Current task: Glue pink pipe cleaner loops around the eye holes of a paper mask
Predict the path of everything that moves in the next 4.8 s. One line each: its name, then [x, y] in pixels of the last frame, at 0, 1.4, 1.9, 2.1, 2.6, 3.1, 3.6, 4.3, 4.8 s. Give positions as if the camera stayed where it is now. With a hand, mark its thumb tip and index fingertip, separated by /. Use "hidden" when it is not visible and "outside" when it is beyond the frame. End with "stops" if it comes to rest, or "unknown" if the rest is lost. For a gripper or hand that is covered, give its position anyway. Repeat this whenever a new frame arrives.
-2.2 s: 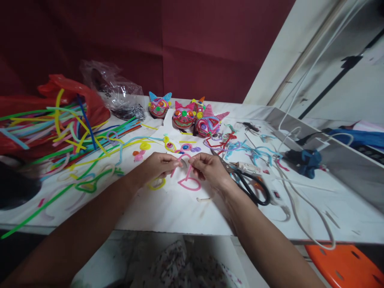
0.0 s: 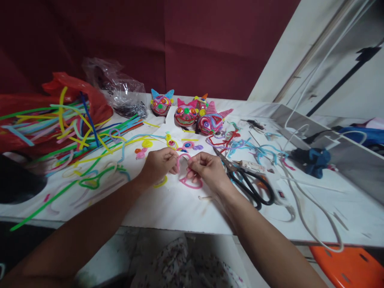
pink pipe cleaner loop: [184, 159] [186, 157] [190, 150] [191, 149] [190, 146] [189, 147] [189, 157] [197, 163] [197, 162]
left hand: [179, 161]/[178, 160] [190, 164]/[178, 166] [193, 166]/[181, 163] [193, 165]/[181, 162] [189, 161]/[180, 161] [188, 160]/[180, 160] [186, 165]/[181, 163] [198, 168]/[193, 163] [197, 168]/[193, 163]
right hand: [183, 164]/[190, 164] [188, 156]/[194, 157] [186, 158]/[195, 153] [186, 156]/[195, 153] [184, 157]/[194, 154] [188, 153]/[196, 152] [213, 156]/[213, 157] [203, 161]/[196, 158] [202, 166]/[193, 161]

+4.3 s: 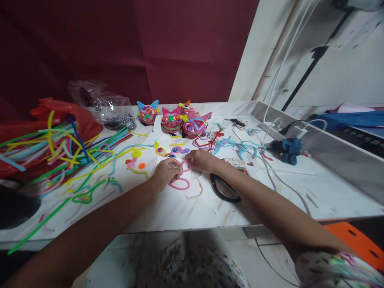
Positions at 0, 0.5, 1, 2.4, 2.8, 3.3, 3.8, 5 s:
left hand: [185, 172]/[180, 168] [184, 171]/[180, 168] [183, 174]/[184, 172] [180, 173]/[183, 174] [182, 171]/[183, 175] [179, 169]/[181, 167] [178, 171]/[182, 163] [180, 170]/[183, 163]
right hand: [191, 164]/[184, 162] [189, 169]/[182, 165] [186, 166]/[181, 168] [185, 165]/[182, 171] [186, 164]/[182, 170] [188, 163]/[182, 170] [189, 162]/[176, 160] [189, 170]/[185, 170]

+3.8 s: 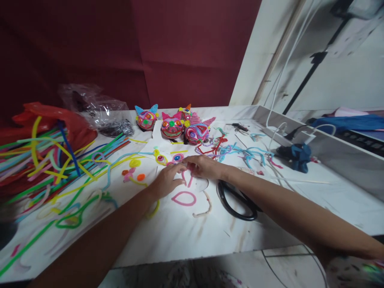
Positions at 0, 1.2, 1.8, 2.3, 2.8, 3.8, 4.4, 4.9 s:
left hand: [182, 181]/[186, 172] [183, 181]/[187, 172] [184, 179]/[188, 176] [186, 180]/[186, 179] [186, 179]/[187, 177] [186, 180]/[189, 178] [188, 181]/[187, 188] [187, 183]/[186, 187]
right hand: [194, 171]/[180, 169] [194, 180]/[189, 181] [195, 181]/[191, 183] [190, 182]/[186, 181] [189, 181]/[187, 182] [190, 182]/[187, 185] [193, 180]/[190, 182] [192, 180]/[187, 174]

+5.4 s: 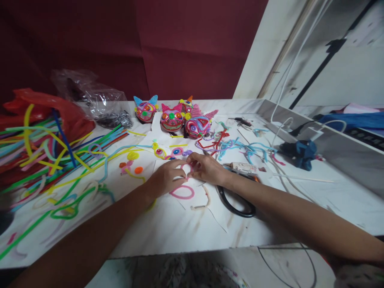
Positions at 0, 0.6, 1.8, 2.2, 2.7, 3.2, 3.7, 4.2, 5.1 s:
large black scissors: [235, 192] [235, 192] [235, 192] [235, 192] [238, 190] [236, 184] [236, 182] [234, 183] [259, 196]
right hand: [190, 175]/[187, 165] [196, 169]/[192, 156] [222, 197]/[214, 197] [211, 202]/[203, 204] [251, 191]/[242, 189] [255, 184]/[248, 182] [241, 194]/[235, 193] [257, 182]/[260, 175] [265, 211]/[260, 198]

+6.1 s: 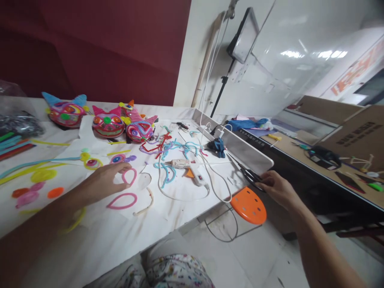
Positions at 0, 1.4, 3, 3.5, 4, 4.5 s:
large black scissors: [250, 175] [231, 170] stops
white hot glue gun: [188, 168] [188, 170] [166, 172] [166, 173] [164, 175] [164, 176]
left hand: [126, 180]/[131, 169] [126, 187]/[133, 174] [129, 187]/[134, 169] [126, 188]/[132, 170] stops
right hand: [255, 182]/[260, 179] [193, 173]/[196, 167] [168, 191]/[169, 191] [169, 193]/[164, 192] [168, 196]/[164, 189] [165, 195]/[162, 194]

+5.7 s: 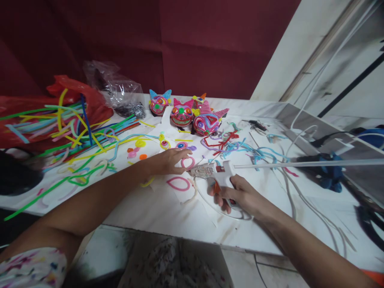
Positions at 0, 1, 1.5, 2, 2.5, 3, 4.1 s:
white hot glue gun: [221, 175] [231, 174] [228, 172] [228, 172] [233, 170] [243, 166] [255, 170]
left hand: [183, 168]/[191, 156] [183, 165]/[189, 159] [183, 164]/[190, 152] [184, 163]/[191, 150] [187, 165]/[193, 152] [187, 166]/[194, 151] [183, 165]/[192, 145]
right hand: [218, 197]/[219, 198] [228, 191]/[222, 193] [226, 191]/[221, 195] [224, 190]/[230, 193] [230, 189]/[225, 192] [237, 184]/[234, 188] [252, 175]/[248, 175]

